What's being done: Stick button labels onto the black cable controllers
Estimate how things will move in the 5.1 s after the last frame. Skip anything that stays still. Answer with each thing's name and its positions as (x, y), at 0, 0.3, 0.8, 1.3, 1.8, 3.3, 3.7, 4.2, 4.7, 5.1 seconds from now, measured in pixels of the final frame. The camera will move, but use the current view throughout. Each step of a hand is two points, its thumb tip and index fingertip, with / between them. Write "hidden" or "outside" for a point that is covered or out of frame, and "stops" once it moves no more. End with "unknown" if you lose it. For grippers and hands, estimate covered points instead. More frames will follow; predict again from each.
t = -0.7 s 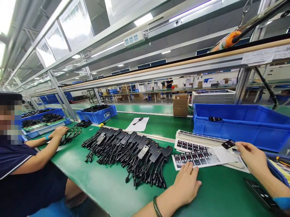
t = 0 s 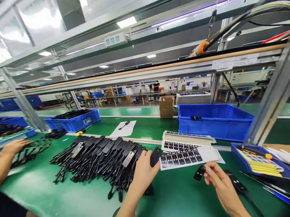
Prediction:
black cable controller: (155, 157) (185, 178) (198, 189) (198, 190) (201, 191) (193, 190) (200, 181) (224, 176) hidden hidden
black button label: (199, 173) (202, 176) (200, 184) (199, 185) (201, 186) (192, 184) (200, 178) hidden hidden hidden
left hand: (157, 161)/(156, 159) (193, 181)/(188, 176) (205, 199)/(198, 181) (206, 197)/(199, 182) (207, 194)/(200, 183) (194, 182)/(194, 180) (190, 175)/(187, 167) (190, 185)/(184, 169) (187, 186)/(183, 170) (188, 187)/(182, 169)
right hand: (207, 168)/(206, 169) (207, 168)/(206, 171) (199, 173)/(201, 175) (199, 176)/(200, 177) (198, 176)/(200, 178) (194, 183)/(189, 170) (199, 182)/(195, 163) (236, 184)/(227, 167) (198, 148)/(197, 150) (201, 149)/(200, 149)

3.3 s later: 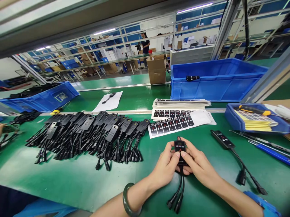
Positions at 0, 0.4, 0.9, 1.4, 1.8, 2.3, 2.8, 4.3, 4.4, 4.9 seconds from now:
black cable controller: (180, 153) (188, 145) (212, 136) hidden hidden hidden (222, 138) stops
black cable controller: (143, 126) (143, 126) (143, 126) (143, 126) (143, 126) (143, 126) (145, 125) (186, 154) stops
black button label: (180, 151) (189, 144) hidden hidden hidden hidden hidden hidden hidden hidden
black button label: hidden hidden hidden (190, 123) (188, 122) (194, 114) (188, 139) (187, 154) stops
left hand: (182, 151)/(182, 147) (178, 146)/(176, 135) (177, 151)/(173, 136) (175, 152)/(171, 137) (175, 153)/(170, 137) (175, 153)/(171, 137) (144, 128)/(141, 125) (195, 166)/(187, 152) stops
right hand: (182, 151)/(177, 137) (187, 148)/(185, 130) (224, 144)/(218, 129) (191, 114)/(189, 116) (193, 114)/(192, 114) (199, 109)/(200, 111) (198, 136)/(199, 137) (189, 145)/(192, 147) stops

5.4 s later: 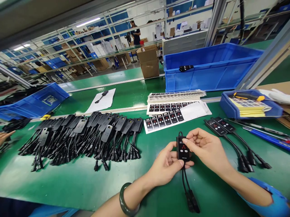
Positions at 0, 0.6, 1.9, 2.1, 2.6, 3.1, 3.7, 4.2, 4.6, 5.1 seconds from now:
black cable controller: (183, 148) (173, 144) hidden hidden (208, 131) stops
black cable controller: hidden (137, 125) (137, 125) (137, 125) (137, 125) (139, 123) (152, 129) (168, 140) (141, 124) (181, 150)
black button label: (184, 148) (173, 144) hidden hidden hidden hidden hidden hidden hidden hidden
black button label: hidden hidden (179, 117) (179, 117) (188, 109) (180, 133) (183, 135) (183, 146) (191, 137) (181, 151)
left hand: (190, 160)/(184, 147) (170, 143)/(174, 141) (170, 147)/(165, 131) (169, 147)/(163, 132) (145, 135)/(144, 122) (138, 133)/(140, 125) (158, 135)/(155, 132) (176, 150)/(169, 139) (143, 131)/(147, 123) (190, 171)/(182, 145)
right hand: (184, 140)/(188, 141) (172, 166)/(171, 131) (194, 126)/(188, 118) (180, 111)/(178, 108) (198, 107)/(197, 108) (189, 132)/(188, 129) (194, 132)/(192, 131) (185, 135)/(186, 138) (194, 127)/(194, 130) (182, 140)/(183, 141)

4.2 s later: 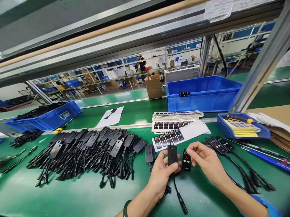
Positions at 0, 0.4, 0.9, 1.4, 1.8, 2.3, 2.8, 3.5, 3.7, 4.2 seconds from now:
black cable controller: (173, 157) (148, 140) (185, 167) stops
black button label: (187, 160) (192, 152) (185, 164) (185, 166) (187, 166) (194, 156) (186, 165) stops
left hand: (181, 163)/(173, 154) (152, 145)/(154, 138) (193, 182)/(186, 160) (194, 180)/(188, 161) (193, 179)/(189, 163) (194, 178)/(189, 163) (193, 177)/(187, 160) (191, 175)/(187, 160) (191, 175)/(186, 160) (193, 174)/(186, 160)
right hand: (187, 150)/(189, 153) (194, 142)/(194, 146) (185, 154)/(186, 156) (184, 156)/(185, 158) (188, 156)/(188, 157) (195, 145)/(197, 146) (185, 154)/(185, 156) stops

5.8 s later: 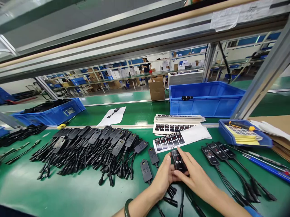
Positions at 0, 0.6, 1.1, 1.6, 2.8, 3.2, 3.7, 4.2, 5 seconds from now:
black cable controller: (178, 160) (192, 157) (202, 154) stops
black cable controller: (153, 156) (153, 156) (153, 156) (154, 150) (184, 168) (185, 169) (186, 169) (186, 169) (182, 167)
black button label: hidden (180, 139) (183, 130) (187, 155) (184, 167) (185, 167) (186, 168) (187, 168) (182, 166)
left hand: (170, 155)/(177, 153) (175, 166)/(172, 153) (167, 162)/(168, 149) (153, 155)/(149, 140) (191, 180)/(187, 165) (192, 180)/(187, 165) (192, 177)/(187, 165) (192, 176)/(187, 165) (175, 159)/(185, 165)
right hand: (177, 168)/(176, 148) (186, 140)/(180, 136) (188, 126)/(188, 129) (192, 147)/(192, 149) (183, 157)/(184, 158) (184, 158)/(185, 159) (183, 158)/(186, 161) (183, 157)/(185, 160) (179, 165)/(178, 150)

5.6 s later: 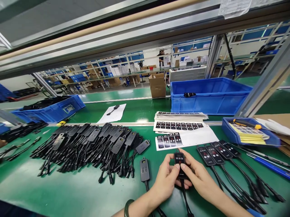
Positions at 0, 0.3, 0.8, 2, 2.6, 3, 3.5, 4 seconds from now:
black cable controller: (180, 165) (180, 161) (200, 164) (200, 164) hidden hidden hidden hidden
black cable controller: (142, 146) (142, 146) (142, 146) (146, 135) (183, 166) (184, 166) stops
black button label: (178, 139) (178, 139) (178, 139) (192, 149) (186, 165) (185, 165) (186, 166) (187, 167)
left hand: (181, 161)/(181, 160) (177, 155)/(179, 154) (172, 167)/(172, 151) (148, 140)/(143, 130) (192, 179)/(184, 162) (194, 179)/(186, 163) (193, 176)/(187, 162) (195, 176)/(188, 163)
right hand: (182, 163)/(178, 148) (178, 168)/(177, 147) (184, 143)/(180, 137) (201, 145)/(200, 145) (188, 154)/(190, 156) (186, 156)/(188, 158) stops

